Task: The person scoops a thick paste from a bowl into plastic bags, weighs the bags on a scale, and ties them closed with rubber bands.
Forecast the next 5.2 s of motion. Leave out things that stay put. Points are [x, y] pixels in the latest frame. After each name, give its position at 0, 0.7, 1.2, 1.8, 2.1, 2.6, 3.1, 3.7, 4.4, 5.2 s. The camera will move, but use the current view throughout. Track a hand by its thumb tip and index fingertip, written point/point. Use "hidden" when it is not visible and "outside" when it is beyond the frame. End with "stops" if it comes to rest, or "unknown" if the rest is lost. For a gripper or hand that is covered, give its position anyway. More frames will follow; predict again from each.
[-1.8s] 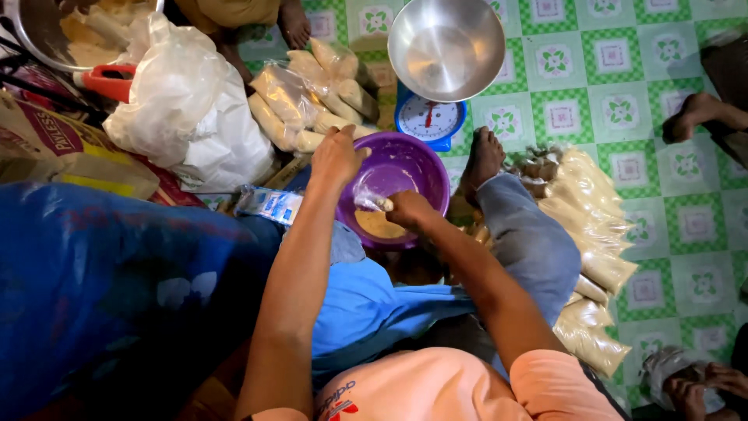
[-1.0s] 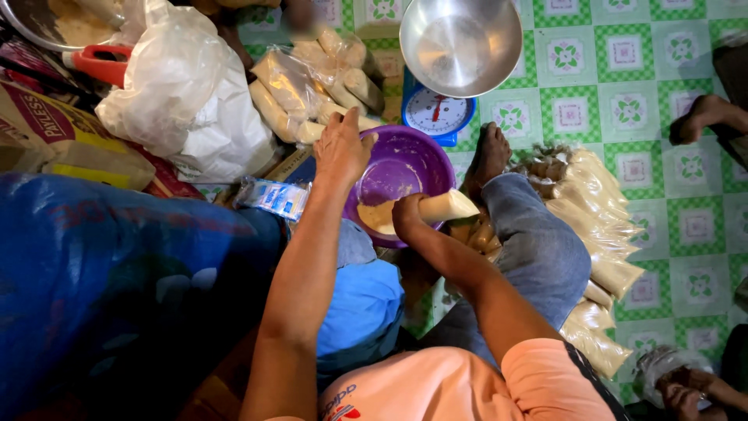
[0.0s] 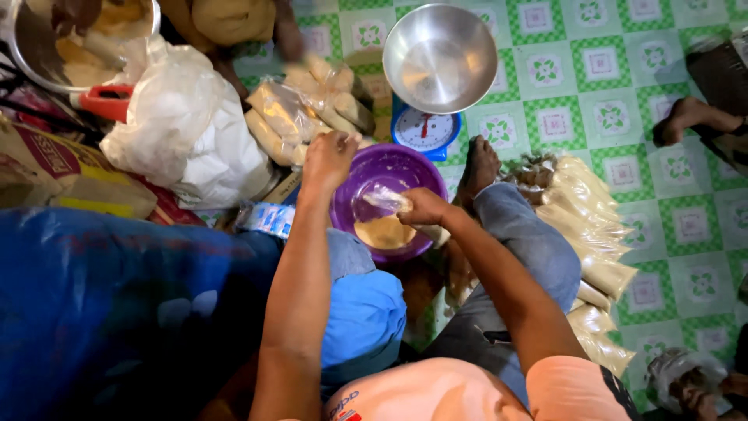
clear plastic bag of tan filling: [421, 222] [421, 177] [441, 50] [420, 84] [423, 82] [423, 81] [442, 81] [468, 209] [485, 234] [497, 252]
left hand: [355, 139]/[348, 140] [410, 156]/[415, 152] [396, 41]/[395, 34] [377, 89]/[386, 94] [399, 105]/[384, 102] [404, 111]/[374, 103] [422, 74]/[417, 87] [489, 168]/[504, 167] [398, 199]/[430, 170] [495, 222]/[502, 175]
right hand: [401, 223]/[398, 208] [425, 176]/[436, 118] [553, 115]/[551, 111] [546, 118]/[539, 111] [547, 117]/[541, 110] [545, 118]/[542, 111] [539, 131]/[537, 125] [520, 165]/[507, 109] [584, 180]/[553, 202] [553, 208]/[521, 222]

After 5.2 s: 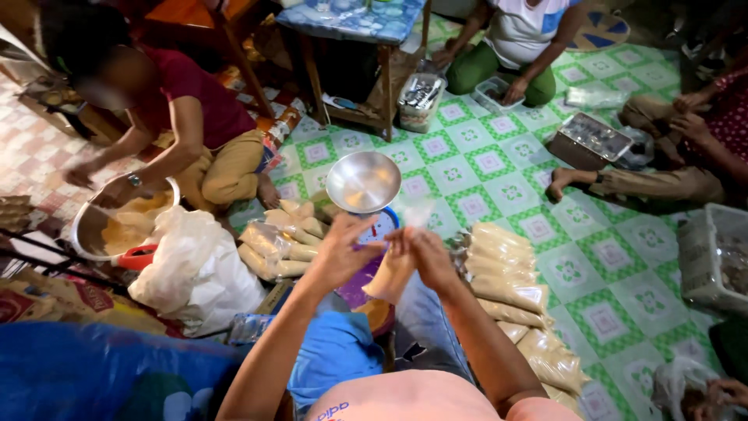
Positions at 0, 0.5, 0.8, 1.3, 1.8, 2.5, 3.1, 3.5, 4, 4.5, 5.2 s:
clear plastic bag of tan filling: [393, 271] [392, 283] [383, 299] [384, 308] [380, 318] [330, 288] [255, 302] [343, 297] [362, 329] [356, 357] [399, 351]
left hand: [381, 250]/[376, 222] [397, 238]/[401, 234] [375, 250]/[390, 228] [344, 275]/[351, 290] [342, 272]/[343, 270] [311, 266]/[318, 260] [320, 276]/[320, 286] [331, 272]/[337, 271] [353, 297]/[356, 288] [369, 321]/[360, 312] [399, 322]/[400, 317]
right hand: [411, 233]/[402, 250] [385, 255]/[385, 263] [384, 248]/[381, 262] [365, 274]/[361, 285] [358, 283]/[362, 295] [341, 260]/[333, 259] [287, 262]/[289, 258] [346, 260]/[337, 261] [356, 298]/[348, 301] [362, 328]/[356, 317] [407, 323]/[404, 315]

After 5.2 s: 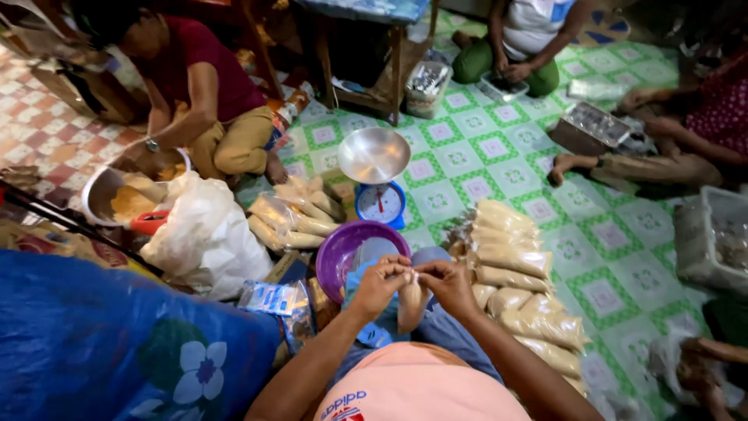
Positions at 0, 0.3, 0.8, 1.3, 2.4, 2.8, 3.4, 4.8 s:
clear plastic bag of tan filling: [410, 304] [413, 310] [415, 310] [416, 314] [415, 321] [418, 282] [439, 289] [507, 311]
left hand: [411, 277]/[412, 272] [420, 284]/[419, 277] [416, 285]/[419, 282] [420, 283]/[421, 285] [415, 280]/[425, 280] [371, 237]/[391, 248] [399, 260]/[407, 263] [413, 263]/[413, 255]
right hand: [418, 278]/[415, 271] [420, 279]/[421, 273] [420, 289]/[422, 288] [420, 288]/[421, 279] [426, 266]/[422, 269] [434, 308]/[435, 299] [452, 301]/[463, 294] [520, 316]/[525, 312]

